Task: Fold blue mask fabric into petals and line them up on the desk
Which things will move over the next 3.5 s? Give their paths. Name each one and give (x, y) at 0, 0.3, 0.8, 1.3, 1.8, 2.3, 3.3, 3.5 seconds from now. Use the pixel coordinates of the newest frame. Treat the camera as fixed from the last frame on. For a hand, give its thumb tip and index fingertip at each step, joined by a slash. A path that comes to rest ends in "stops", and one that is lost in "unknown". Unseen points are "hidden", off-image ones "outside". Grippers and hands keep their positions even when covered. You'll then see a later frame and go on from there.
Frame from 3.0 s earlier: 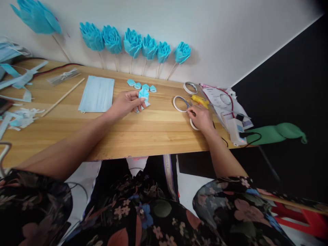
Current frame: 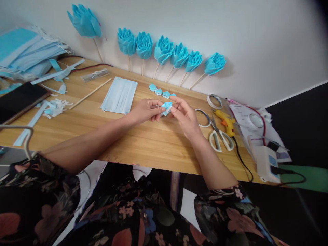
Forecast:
right hand: (170, 107)/(168, 98) (167, 110)/(167, 99) (173, 105)/(172, 102) (167, 111)/(168, 105) (167, 111)/(167, 112) (169, 111)/(169, 115) stops

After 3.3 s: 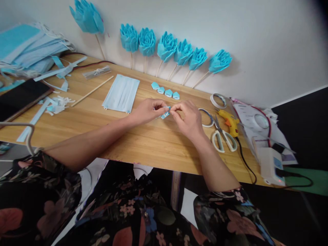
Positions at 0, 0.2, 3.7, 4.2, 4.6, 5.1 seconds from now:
folded blue fabric petal: (166, 112) (167, 111) (165, 104) stops
left hand: (170, 110)/(164, 115) (171, 111)/(165, 115) (166, 107)/(160, 109) (163, 106)/(160, 108) stops

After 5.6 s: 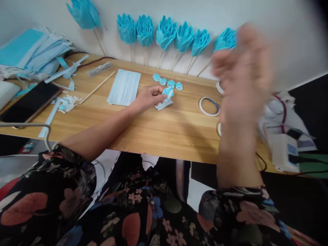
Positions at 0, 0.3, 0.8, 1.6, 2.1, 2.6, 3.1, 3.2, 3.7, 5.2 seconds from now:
folded blue fabric petal: (168, 93) (167, 92) (166, 95) (168, 91) (167, 91) (167, 89) (197, 81) (196, 83) (186, 89) (185, 87)
left hand: (168, 97)/(164, 98) (166, 95)/(162, 97) (167, 97)/(162, 101) (167, 96)/(162, 99) (168, 95)/(162, 99) (167, 93)/(160, 98) (166, 92)/(164, 97) (166, 93)/(164, 97) (165, 92)/(163, 96) (160, 81)/(162, 76)
right hand: (192, 75)/(184, 69) (172, 81)/(169, 88) (169, 89)/(171, 99) (178, 83)/(171, 94) (169, 90)/(170, 98) (169, 90)/(169, 95) (197, 83)/(196, 82) (195, 86)/(194, 85) (186, 93)/(183, 87) (178, 92)/(178, 82)

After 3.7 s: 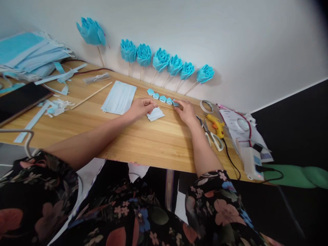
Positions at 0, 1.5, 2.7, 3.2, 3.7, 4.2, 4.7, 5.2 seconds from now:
folded blue fabric petal: (176, 104) (174, 102) (160, 96) (170, 101) (171, 102) (171, 99) stops
folded blue fabric petal: (156, 96) (156, 95) (147, 92) (154, 96) (154, 94) stops
folded blue fabric petal: (163, 98) (163, 98) (154, 94) (160, 97) stops
folded blue fabric petal: (170, 101) (169, 100) hidden (166, 97) stops
left hand: (158, 105)/(156, 109) (153, 95)/(155, 90) (148, 93)/(151, 93) (151, 97)/(156, 94) (156, 100)/(160, 100) (158, 100)/(161, 102) (153, 96)/(153, 89) (155, 91)/(155, 83)
right hand: (176, 108)/(173, 102) (168, 106)/(169, 98) (155, 97)/(152, 93) (173, 101)/(167, 100) (176, 103)/(170, 99) (171, 101)/(170, 99) (162, 100)/(161, 91) (161, 98)/(159, 95)

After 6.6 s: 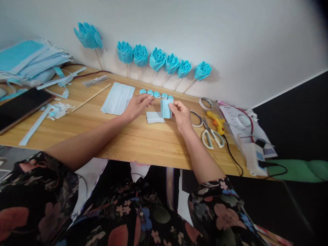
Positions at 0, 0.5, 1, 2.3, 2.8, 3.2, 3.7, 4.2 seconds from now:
small rectangle of mask fabric: (167, 109) (158, 104) (157, 98) (158, 106) (158, 104) (160, 105) stops
left hand: (155, 96)/(154, 102) (158, 105)/(160, 104) (155, 100)/(158, 93) (159, 104)/(161, 99) (157, 109)/(160, 94) (157, 109)/(160, 93) (163, 108)/(156, 115) (164, 108)/(156, 114)
right hand: (169, 102)/(169, 106) (165, 108)/(160, 105) (169, 106)/(168, 100) (162, 108)/(166, 101) (160, 109)/(164, 98) (158, 113)/(158, 105) (160, 111)/(161, 103) (160, 110)/(160, 103)

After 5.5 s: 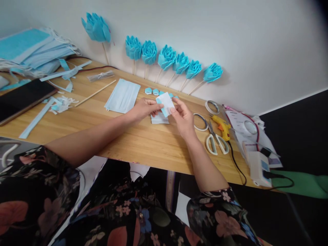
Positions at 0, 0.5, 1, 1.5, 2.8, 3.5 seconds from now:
small rectangle of mask fabric: (165, 104) (165, 104) (165, 104) (167, 105) (168, 108) (168, 110)
right hand: (170, 108)/(171, 97) (168, 114)/(162, 110) (167, 110)/(168, 111) (169, 109)/(172, 100) (164, 112)/(165, 108) (170, 108)/(168, 105)

